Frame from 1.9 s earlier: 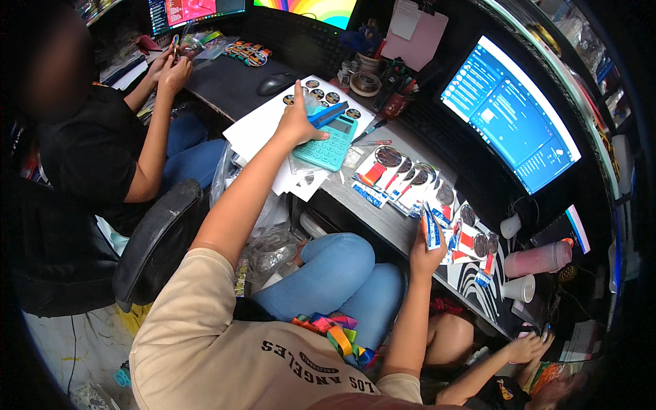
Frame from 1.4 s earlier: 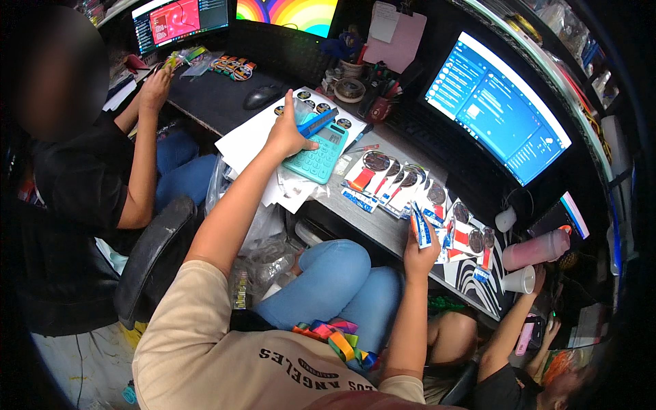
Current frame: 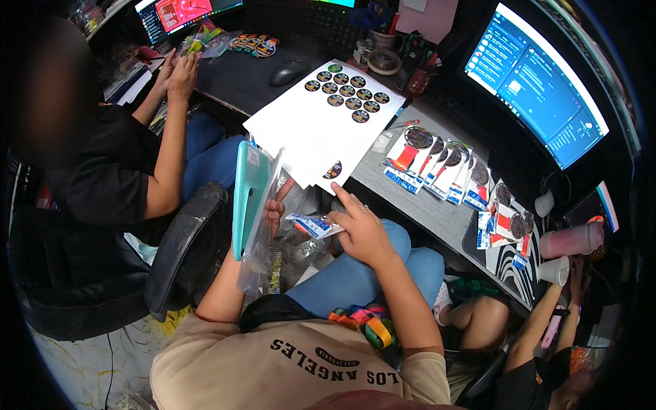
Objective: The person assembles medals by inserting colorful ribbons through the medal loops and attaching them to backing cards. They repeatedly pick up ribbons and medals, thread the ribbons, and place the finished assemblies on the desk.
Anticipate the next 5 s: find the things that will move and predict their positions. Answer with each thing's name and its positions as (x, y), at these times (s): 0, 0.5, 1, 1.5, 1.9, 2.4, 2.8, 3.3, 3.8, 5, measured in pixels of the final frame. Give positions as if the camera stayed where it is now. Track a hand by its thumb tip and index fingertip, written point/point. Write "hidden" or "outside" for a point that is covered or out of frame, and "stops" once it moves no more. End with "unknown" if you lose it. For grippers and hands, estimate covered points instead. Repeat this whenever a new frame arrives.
teal calculator bunched with blue pen and plastic sleeve: (249, 197) (244, 161) (259, 170) (265, 184) (271, 171) (331, 118) (348, 130) stops
small packet with blue and white header: (316, 224) (318, 225) (328, 232) hidden hidden hidden hidden hidden hidden hidden
white sheet with round stickers: (318, 125) (326, 110) (331, 120) stops
pile of rainbow ribbon medals: (364, 323) (364, 323) (364, 323) (364, 323) (364, 323) (364, 323) (364, 323) (374, 325) (379, 328) (390, 340)
medal packet with rainbow ribbon and white card: (526, 236) (526, 236) (526, 236) (526, 236) (526, 236) (526, 236) (526, 236) (526, 236) (526, 236) (447, 279)
left hand: (255, 195)/(281, 175) (260, 165)/(277, 137) (258, 173)/(278, 157) (256, 191)/(262, 177) (259, 178)/(244, 150) (327, 105)/(307, 71) (360, 125)/(352, 75) (355, 321)/(375, 304) (347, 321)/(362, 316) (479, 287)/(481, 278)

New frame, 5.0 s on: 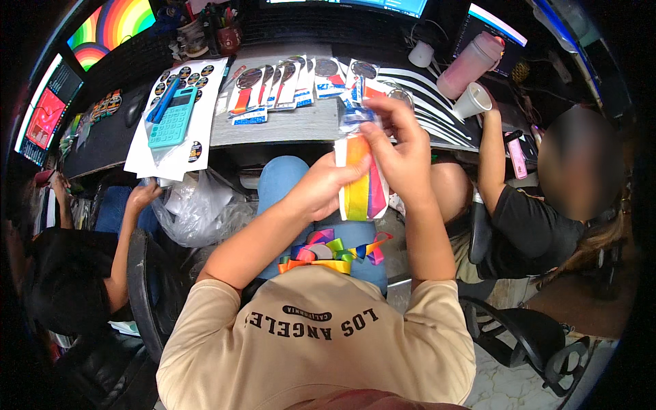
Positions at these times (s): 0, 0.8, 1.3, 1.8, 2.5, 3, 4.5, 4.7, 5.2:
medal packet with rainbow ribbon and white card: (360, 172) (311, 171) (288, 153) (297, 166) (333, 218) (325, 238) (354, 218) (312, 209) (163, 188)
left hand: (366, 153)/(375, 146) (297, 143)/(312, 137) (256, 125)/(281, 115) (266, 147)/(283, 123) (187, 153)/(196, 128) (242, 161)/(243, 144) (293, 197)/(267, 157) (312, 219)/(291, 186) (169, 184)/(169, 189)
right hand: (369, 128)/(367, 109) (347, 204)/(349, 202) (324, 204)/(334, 191) (337, 181)/(334, 180) (360, 215)/(360, 215) (343, 218)/(341, 208) (360, 227)/(369, 203) (320, 225)/(337, 199) (395, 122)/(408, 107)

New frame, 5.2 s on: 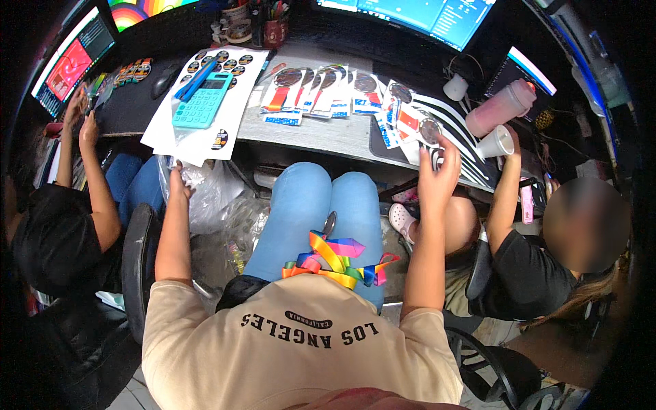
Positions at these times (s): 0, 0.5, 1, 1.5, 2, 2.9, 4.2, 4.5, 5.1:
medal packet with rainbow ribbon and white card: (418, 126) (416, 125) (343, 180) (316, 166) (320, 173) (309, 183) (333, 204) (262, 202) hidden
left hand: (181, 164)/(181, 169) (308, 212)/(316, 211) (311, 148)/(362, 161) (314, 161)/(336, 145) (307, 152)/(337, 150) (294, 197)/(334, 158) (284, 215)/(285, 166) (264, 203)/(254, 190) (208, 173)/(194, 172)
right hand: (423, 151)/(438, 139) (434, 144)/(445, 148) (367, 207)/(369, 206) (351, 207)/(358, 196) (346, 232)/(352, 237) (348, 212)/(365, 202) (374, 238)/(373, 232) (340, 223)/(337, 209) (415, 175)/(418, 168)

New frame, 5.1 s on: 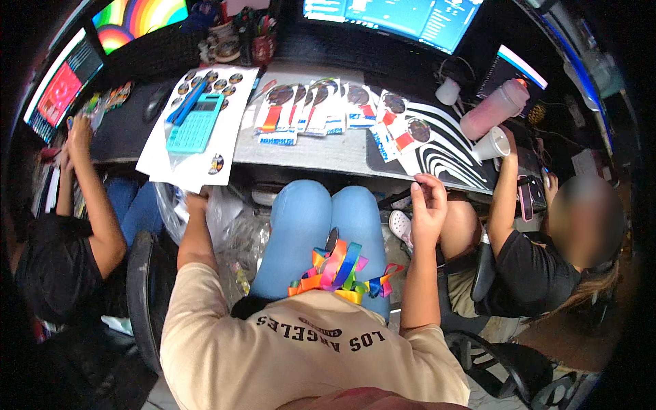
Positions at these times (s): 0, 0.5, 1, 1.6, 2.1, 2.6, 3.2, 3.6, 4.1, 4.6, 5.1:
medal packet with rainbow ribbon and white card: (408, 136) (407, 139) (400, 151) (350, 223) (324, 228) (326, 227) (314, 210) (315, 217) (331, 265) (381, 255) (167, 197)
left hand: (205, 194)/(191, 193) (216, 201)/(202, 201) (303, 250)/(301, 221) (347, 207)/(364, 196) (321, 213)/(336, 188) (323, 199)/(341, 187) (291, 187)/(324, 168) (303, 208)/(321, 174) (172, 186)/(183, 150) (279, 266)/(263, 192) (176, 201)/(167, 200)
right hand: (414, 186)/(416, 178) (397, 154)/(403, 152) (381, 175)/(395, 157) (379, 201)/(391, 176) (366, 245)/(372, 244) (346, 283)/(349, 284) (333, 257)/(339, 242) (346, 239)/(346, 228) (354, 264)/(355, 253) (399, 250)/(408, 247) (361, 198)/(369, 185)

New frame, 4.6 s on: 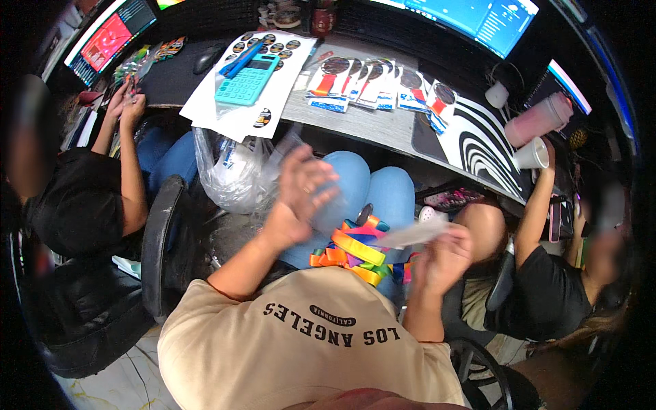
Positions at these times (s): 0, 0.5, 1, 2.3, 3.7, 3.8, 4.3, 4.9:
medal packet with rainbow ribbon and white card: (412, 234) (205, 150) hidden hidden hidden hidden hidden hidden
medal packet with rainbow ribbon and white card: (441, 105) (441, 105) (452, 106) (358, 176) (371, 216) (402, 202) (326, 178) (291, 180)
left hand: (311, 220)/(307, 149) (213, 155)/(203, 153) (265, 182)/(258, 175) (359, 154)/(372, 150) (263, 130)/(268, 103) (289, 158)/(289, 111) (334, 186)/(322, 164) (292, 183)/(288, 172)
right hand: (430, 233)/(439, 233) (401, 175)/(411, 164) (465, 118)/(467, 118) (379, 221)/(383, 216) (405, 230)/(406, 226) (420, 224)/(419, 221) (431, 125)/(437, 124) (318, 199)/(319, 185)

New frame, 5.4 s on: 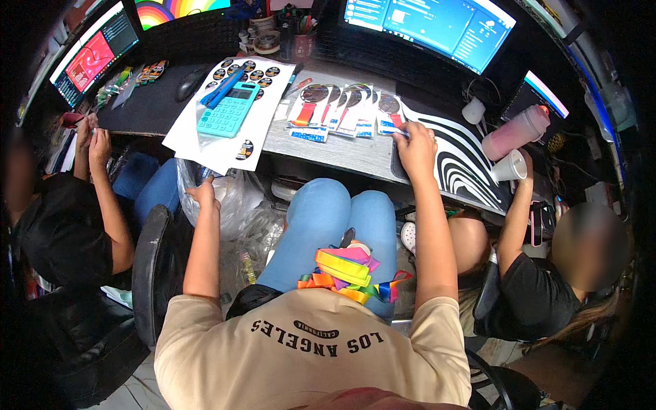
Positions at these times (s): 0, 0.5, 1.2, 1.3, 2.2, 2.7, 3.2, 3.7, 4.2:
medal packet with rainbow ribbon and white card: (390, 114) (367, 195) (329, 183) (331, 184) (319, 181) (329, 187) (340, 257) (326, 229) (203, 171)
left hand: (212, 175)/(190, 186) (362, 207)/(357, 157) (305, 152)/(324, 136) (303, 151)/(323, 137) (298, 146)/(315, 138) (304, 161)/(328, 148) (199, 149)/(214, 125) (310, 239)/(305, 205) (213, 175)/(200, 174)
right hand: (403, 136)/(407, 125) (386, 161)/(388, 157) (371, 217)/(374, 209) (371, 218)/(371, 212) (345, 244)/(343, 239) (361, 219)/(378, 209) (368, 254)/(368, 251) (374, 226)/(378, 217) (353, 230)/(358, 220)

